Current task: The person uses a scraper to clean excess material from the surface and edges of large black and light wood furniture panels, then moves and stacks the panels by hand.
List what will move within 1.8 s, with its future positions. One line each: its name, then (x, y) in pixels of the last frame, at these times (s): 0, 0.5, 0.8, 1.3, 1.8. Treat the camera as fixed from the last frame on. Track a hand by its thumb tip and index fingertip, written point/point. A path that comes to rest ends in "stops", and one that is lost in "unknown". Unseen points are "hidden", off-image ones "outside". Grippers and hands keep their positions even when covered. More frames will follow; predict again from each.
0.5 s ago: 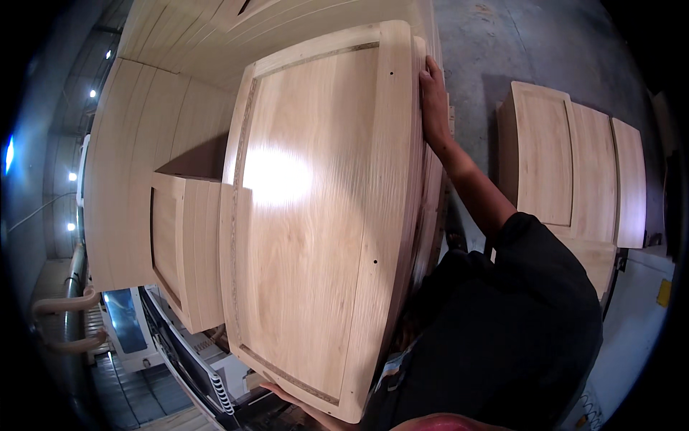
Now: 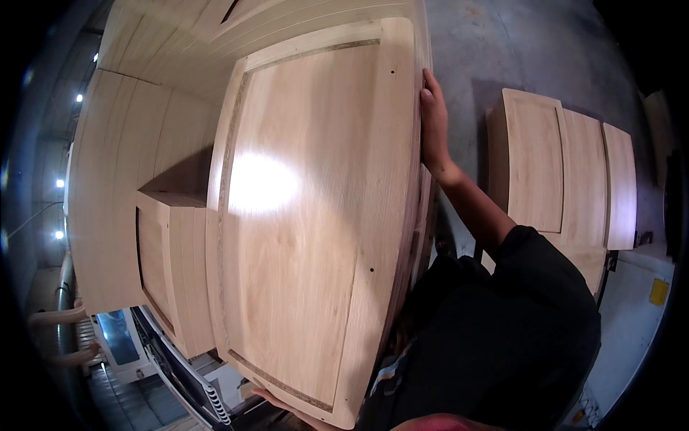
large light wood panel with routed groove: (305, 215) (320, 234) (302, 274) (296, 275) (288, 293)
right hand: (427, 87)/(423, 70) (430, 93)/(417, 69) (425, 214)/(423, 164) (442, 254)/(429, 214) (437, 279)/(421, 240)

